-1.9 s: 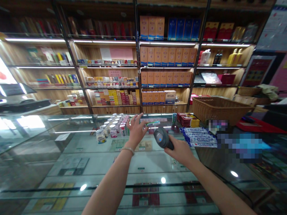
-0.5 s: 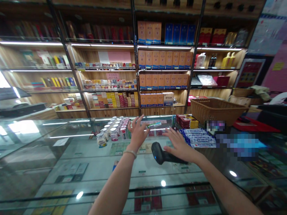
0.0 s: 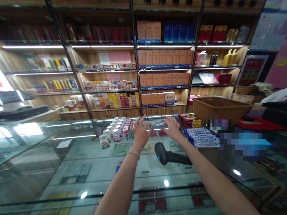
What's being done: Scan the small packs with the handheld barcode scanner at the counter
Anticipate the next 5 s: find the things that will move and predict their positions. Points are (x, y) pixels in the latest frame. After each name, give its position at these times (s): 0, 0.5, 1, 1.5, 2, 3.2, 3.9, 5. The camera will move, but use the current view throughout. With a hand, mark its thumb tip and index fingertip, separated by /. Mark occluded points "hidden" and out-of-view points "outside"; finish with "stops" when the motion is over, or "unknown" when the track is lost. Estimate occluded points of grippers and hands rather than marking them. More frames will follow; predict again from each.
small teal mint tin: (157, 125) (158, 127) (159, 128) (158, 132) (153, 131) (141, 133) (141, 132) (140, 129)
left hand: (152, 129)/(151, 126) (155, 132)/(154, 130) (156, 133)/(156, 129) (146, 130)/(145, 126) (139, 127)/(138, 123) (138, 132)/(138, 129) (138, 132)/(139, 129) (138, 131)/(139, 126)
right hand: (163, 127)/(161, 122) (162, 126)/(162, 123) (162, 127)/(161, 125) (161, 130)/(160, 128) (155, 129)/(154, 127) (143, 134)/(142, 126) (143, 135)/(142, 128) (143, 132)/(141, 125)

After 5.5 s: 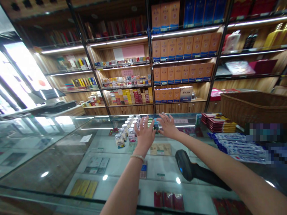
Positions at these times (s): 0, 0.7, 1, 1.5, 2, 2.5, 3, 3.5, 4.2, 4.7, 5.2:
left hand: (154, 130)/(155, 121) (158, 130)/(155, 119) (159, 129)/(156, 119) (162, 129)/(159, 120) (163, 129)/(161, 120) (171, 125)/(168, 115) (192, 119)/(187, 108) (209, 120)/(206, 108) (213, 120)/(210, 109) (197, 113)/(195, 104) (196, 115)/(195, 112)
right hand: (159, 130)/(157, 120) (161, 132)/(160, 119) (166, 132)/(164, 119) (174, 133)/(173, 120) (182, 134)/(180, 121) (194, 127)/(192, 114) (207, 119)/(206, 107) (218, 120)/(218, 109) (223, 122)/(223, 111) (204, 111)/(203, 104) (199, 114)/(198, 112)

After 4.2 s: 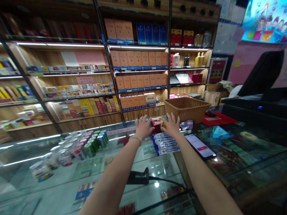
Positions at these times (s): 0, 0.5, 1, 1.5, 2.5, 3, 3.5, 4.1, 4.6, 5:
small teal mint tin: (147, 126) (147, 126) (146, 123) (144, 124) (122, 141) stops
left hand: (154, 128)/(151, 118) (144, 122)/(143, 115) (145, 124)/(145, 121) (142, 124)/(143, 123) (119, 140)/(121, 137) (117, 146)/(119, 143) (117, 147)/(117, 142) (115, 147)/(115, 144) (115, 148)/(114, 145) (115, 148)/(113, 143)
right hand: (162, 127)/(161, 118) (149, 120)/(149, 114) (148, 123)/(147, 121) (146, 123)/(146, 122) (126, 137)/(124, 135) (124, 144)/(122, 141) (126, 138)/(126, 135) (130, 140)/(129, 136) (128, 143)/(126, 140) (128, 141)/(126, 139)

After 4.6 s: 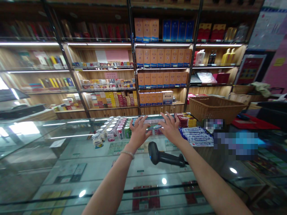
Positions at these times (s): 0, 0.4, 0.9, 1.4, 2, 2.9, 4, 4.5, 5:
black handheld barcode scanner: (163, 156) (163, 156) (163, 156) (163, 156) (162, 138) (161, 139) (160, 145) (159, 151) (161, 154)
small teal mint tin: (155, 128) (155, 126) (153, 126) (153, 125) (151, 125) stops
left hand: (150, 131)/(149, 128) (149, 130)/(149, 126) (148, 130)/(147, 126) (148, 129)/(147, 126) (146, 129)/(146, 126) stops
right hand: (161, 128)/(159, 125) (161, 127)/(159, 124) (159, 131)/(157, 122) (158, 166)/(158, 141) (163, 145)/(162, 138) (161, 148)/(160, 137) (160, 150)/(160, 144) (157, 159)/(158, 150) (158, 147)/(160, 139)

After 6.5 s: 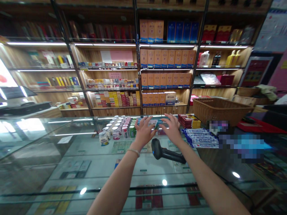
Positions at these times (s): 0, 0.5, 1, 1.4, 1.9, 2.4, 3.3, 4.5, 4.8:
small teal mint tin: (157, 125) (154, 128) (149, 134) (141, 130) (140, 133) (140, 133) (139, 130) hidden hidden
left hand: (155, 130)/(155, 128) (150, 127)/(149, 124) (146, 131)/(146, 129) (138, 128)/(139, 126) (137, 131)/(137, 130) (137, 131)/(137, 128) (136, 130)/(136, 127) (140, 128)/(139, 119) (143, 124)/(142, 115)
right hand: (161, 124)/(160, 121) (158, 127)/(157, 124) (151, 132)/(151, 130) (143, 127)/(143, 125) (141, 131)/(141, 129) (142, 132)/(141, 127) (142, 129)/(140, 126) (153, 127)/(151, 119) (160, 125)/(157, 116)

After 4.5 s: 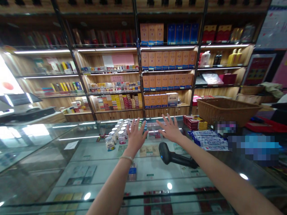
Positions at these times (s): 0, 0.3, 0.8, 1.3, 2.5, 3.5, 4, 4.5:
red and yellow candy pack: (195, 118) (195, 118) (195, 118) (195, 118) (195, 118) (197, 116) (195, 115) (187, 113)
left hand: (146, 131)/(145, 122) (150, 127)/(148, 117) (164, 122)/(161, 113) (185, 121)/(181, 111) (193, 123)/(191, 115) (193, 123)/(193, 120) (191, 120)/(192, 120) (178, 116)/(181, 113)
right hand: (159, 130)/(157, 121) (166, 128)/(164, 118) (180, 123)/(178, 114) (199, 120)/(197, 110) (204, 124)/(203, 116) (207, 123)/(204, 120) (205, 122)/(202, 119) (196, 116)/(194, 116)

